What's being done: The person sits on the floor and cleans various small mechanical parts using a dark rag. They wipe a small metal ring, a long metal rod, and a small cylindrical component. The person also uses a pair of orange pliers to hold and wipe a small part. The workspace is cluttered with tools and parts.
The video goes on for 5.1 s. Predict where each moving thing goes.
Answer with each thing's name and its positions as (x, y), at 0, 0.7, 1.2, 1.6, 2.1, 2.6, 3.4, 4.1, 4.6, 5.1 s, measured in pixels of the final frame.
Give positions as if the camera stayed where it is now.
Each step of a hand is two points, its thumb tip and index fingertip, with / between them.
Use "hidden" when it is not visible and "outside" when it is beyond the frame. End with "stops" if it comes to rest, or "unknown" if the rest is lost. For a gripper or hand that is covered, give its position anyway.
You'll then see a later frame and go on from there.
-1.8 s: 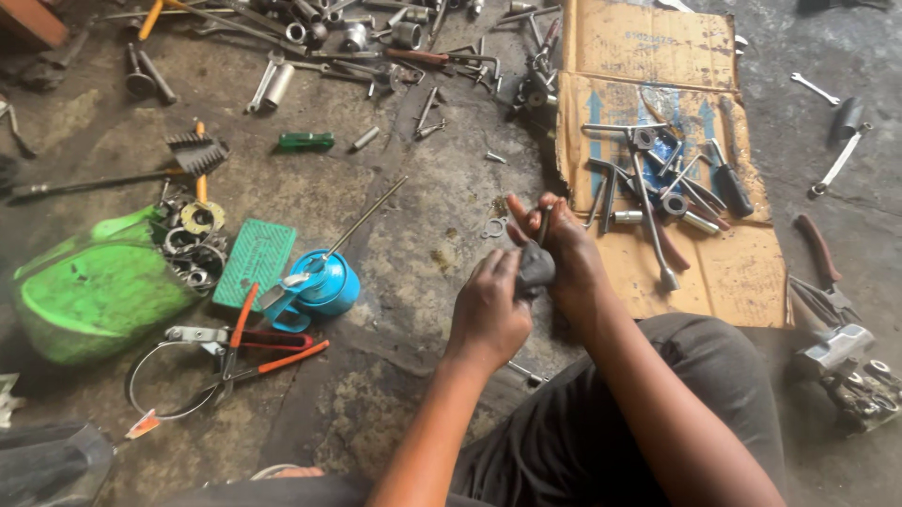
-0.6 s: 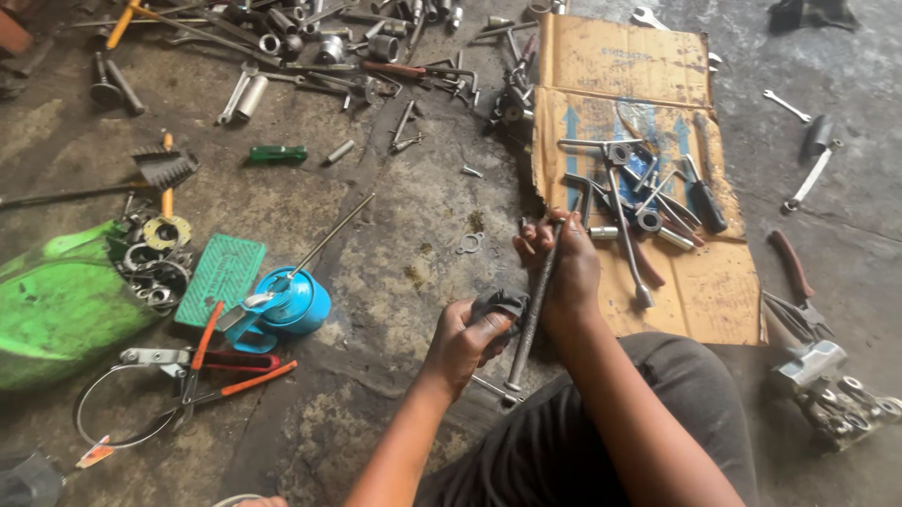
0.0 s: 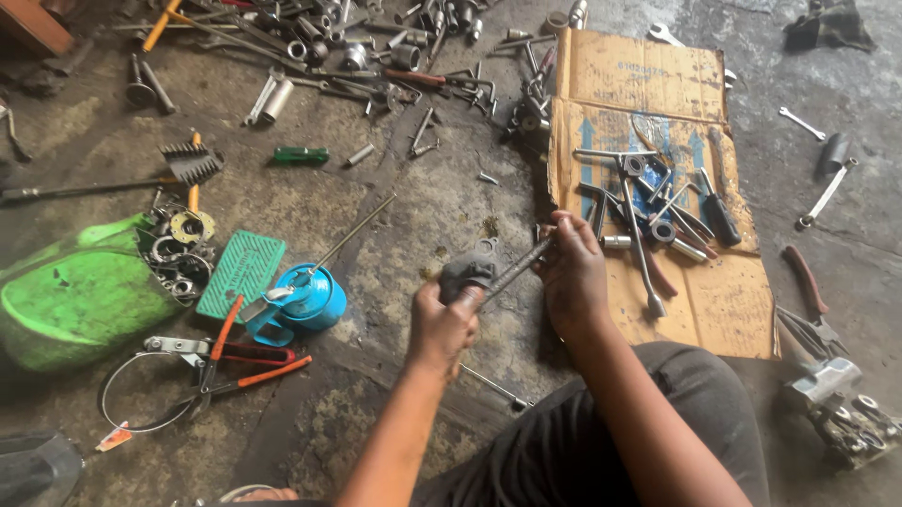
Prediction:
dark wadded rag: (467, 276) (482, 296) (487, 278) (478, 301) (525, 254) (527, 254) (505, 275) (537, 262) (576, 248) (551, 271)
long metal rod with a bolt head: (507, 277) (482, 365) (510, 302) (487, 294) (462, 284) (475, 295) (493, 279) (520, 262) (517, 290) (520, 278)
left hand: (480, 290)/(477, 285) (495, 312)/(488, 292) (498, 300)/(493, 278) (491, 309)/(476, 278) (472, 304)/(462, 271) (486, 309)/(464, 267) (494, 298)/(508, 292) (489, 297)/(508, 275) (488, 305)/(519, 289) (494, 288)/(505, 269)
right hand: (569, 222)/(558, 220) (510, 258)/(511, 276) (534, 230)/(535, 224) (498, 319)/(465, 285) (537, 262)/(532, 240) (550, 248)/(531, 229) (500, 264)/(514, 252) (534, 271)/(544, 266) (572, 251)/(578, 248) (540, 255)/(547, 261)

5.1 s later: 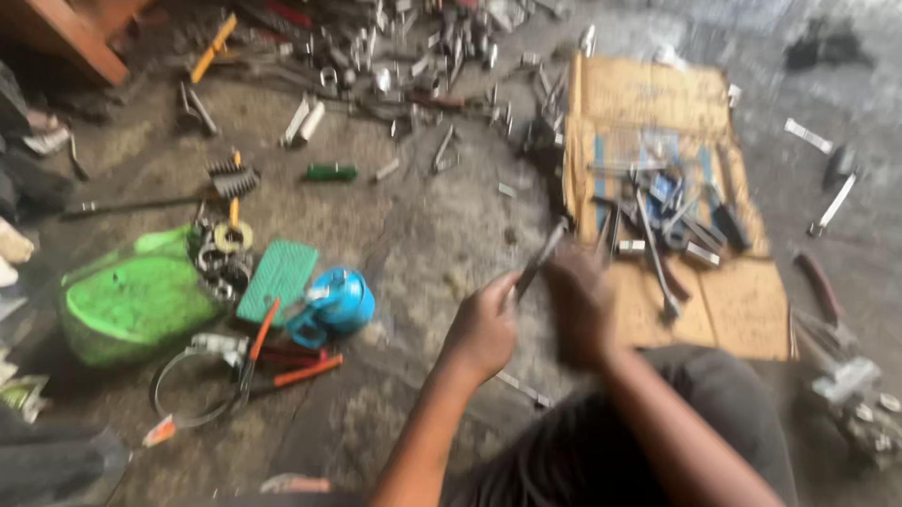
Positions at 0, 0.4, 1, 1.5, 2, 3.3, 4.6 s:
dark wadded rag: (561, 265) (542, 247) (515, 308) (520, 264) (521, 290) (515, 272) (555, 244)
long metal rod with a bolt head: (533, 270) (512, 271) (517, 262) (519, 259) (501, 282) (501, 246) (461, 263)
left hand: (509, 280)/(519, 263) (489, 310)/(482, 244) (470, 288)/(468, 257) (483, 283)/(484, 253) (509, 304)/(503, 285) (491, 278)/(503, 286) (471, 265)/(469, 258)
right hand: (551, 250)/(557, 256) (533, 247)/(547, 236) (511, 298)/(510, 294) (510, 288)/(530, 229) (511, 313)/(509, 272) (525, 261)/(524, 256) (539, 252)/(566, 222)

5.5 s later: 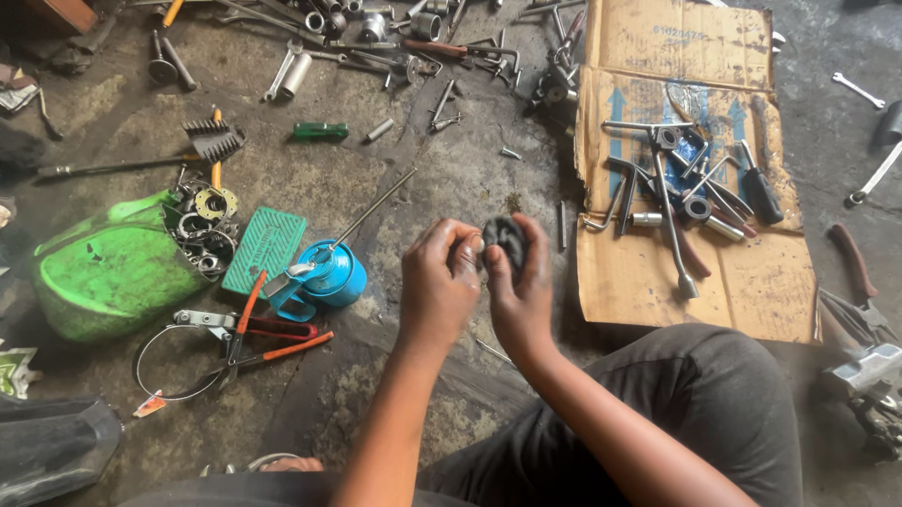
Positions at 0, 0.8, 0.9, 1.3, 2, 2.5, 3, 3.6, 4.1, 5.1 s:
dark wadded rag: (505, 245) (486, 264) (485, 255) (494, 273) (486, 266) (480, 279) (476, 262) (460, 284) (466, 290) (470, 286)
long metal rod with a bolt head: (472, 251) (454, 262) hidden hidden hidden hidden (444, 237) (627, 185) (684, 214) (684, 214)
left hand: (474, 241)/(473, 236) (469, 232)/(446, 257) (460, 234)/(446, 258) (479, 230)/(456, 256) (468, 239)/(463, 204) (461, 228)/(456, 212) (461, 229)/(442, 238) (581, 317)/(594, 248) (483, 247)/(498, 240) (568, 232)/(560, 225)
right hand: (495, 251)/(520, 220) (472, 274)/(484, 235) (476, 272)/(489, 233) (480, 283)/(493, 247) (475, 284)/(491, 241) (475, 290)/(474, 248) (463, 275)/(482, 239) (449, 297)/(463, 268) (448, 301)/(458, 268) (459, 295)/(471, 266)

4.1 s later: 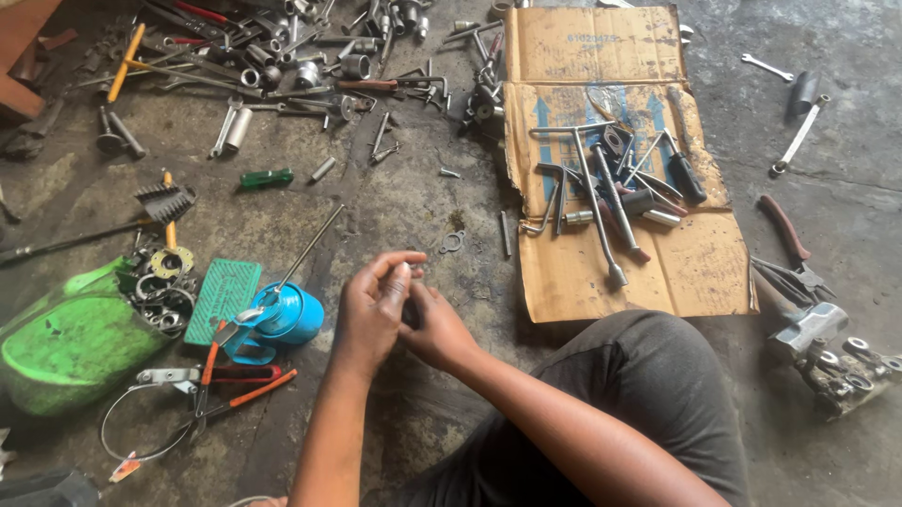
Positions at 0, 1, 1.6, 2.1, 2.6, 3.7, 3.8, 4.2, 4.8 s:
dark wadded rag: (410, 310) (415, 305) (437, 289) (428, 262) (374, 218) (346, 225) (348, 222) (346, 224) (349, 216)
small cylindrical metal pin: (506, 234) hidden (402, 262) (391, 404) stops
left hand: (405, 269)/(422, 260) (516, 237)/(509, 232) (404, 287)/(384, 270) (228, 365)/(210, 342) (234, 340)/(239, 340) (225, 335)/(233, 335) (225, 336)/(232, 336) (224, 336)/(235, 345) (226, 335)/(236, 343)
right hand: (392, 323)/(400, 289) (405, 315)/(413, 285) (429, 291)/(442, 276) (435, 245)/(430, 238) (388, 202)/(371, 195) (360, 207)/(340, 199) (363, 205)/(343, 197) (361, 207)/(342, 198) (365, 200)/(352, 191)

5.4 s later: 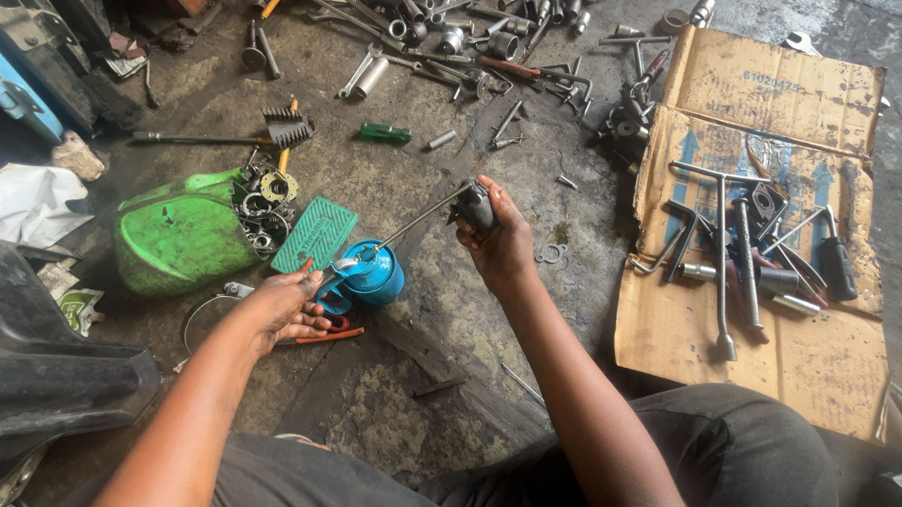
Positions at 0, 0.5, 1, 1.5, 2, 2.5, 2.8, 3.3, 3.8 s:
dark wadded rag: (475, 207) (477, 200) (471, 199) (469, 201) (492, 200) (474, 341) (506, 382) (520, 357) (517, 358)
left hand: (320, 275)/(323, 284) (320, 278)/(321, 279) (321, 280)/(324, 287) (320, 280)/(323, 285) (309, 276)/(295, 270) (502, 399)/(461, 294) (529, 439)/(497, 333) (532, 418)/(475, 307) (518, 394)/(506, 345)
right hand: (496, 192)/(481, 179) (498, 192)/(486, 175) (496, 192)/(486, 175) (494, 194)/(484, 177) (517, 194)/(506, 174) (525, 333)/(489, 301) (577, 371)/(522, 327) (560, 373)/(529, 324) (565, 390)/(527, 321)

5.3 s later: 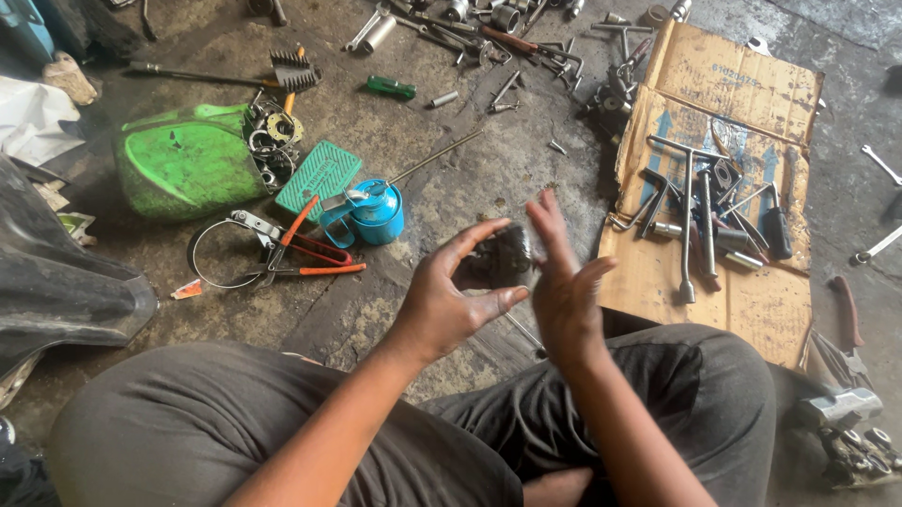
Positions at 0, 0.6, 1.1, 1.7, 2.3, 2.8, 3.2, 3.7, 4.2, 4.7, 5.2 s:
dark wadded rag: (496, 258) (493, 253) (503, 265) (486, 256) (484, 248) (427, 191) (438, 215) (453, 226) (464, 240) (474, 253) (473, 248)
small cylindrical metal pin: (431, 326) (431, 326) (431, 326) (431, 326) (431, 326) (431, 326) (444, 312) (505, 242) (495, 223) (508, 229) (503, 250)
left hand: (522, 296)/(508, 225) (519, 288)/(500, 210) (526, 298)/(512, 225) (509, 296)/(497, 217) (506, 282)/(498, 216) (446, 226)/(428, 159) (467, 245)/(439, 175) (476, 263)/(457, 188) (484, 274)/(471, 205) (488, 292)/(491, 216) (483, 292)/(497, 217)
right hand: (615, 262)/(529, 207) (612, 268)/(519, 236) (597, 262)/(517, 233) (588, 272)/(505, 271) (556, 308)/(511, 232) (465, 312)/(461, 284) (470, 311)/(475, 308) (529, 259)/(515, 242) (515, 237)/(512, 235) (533, 254)/(528, 252) (538, 252)/(530, 250)

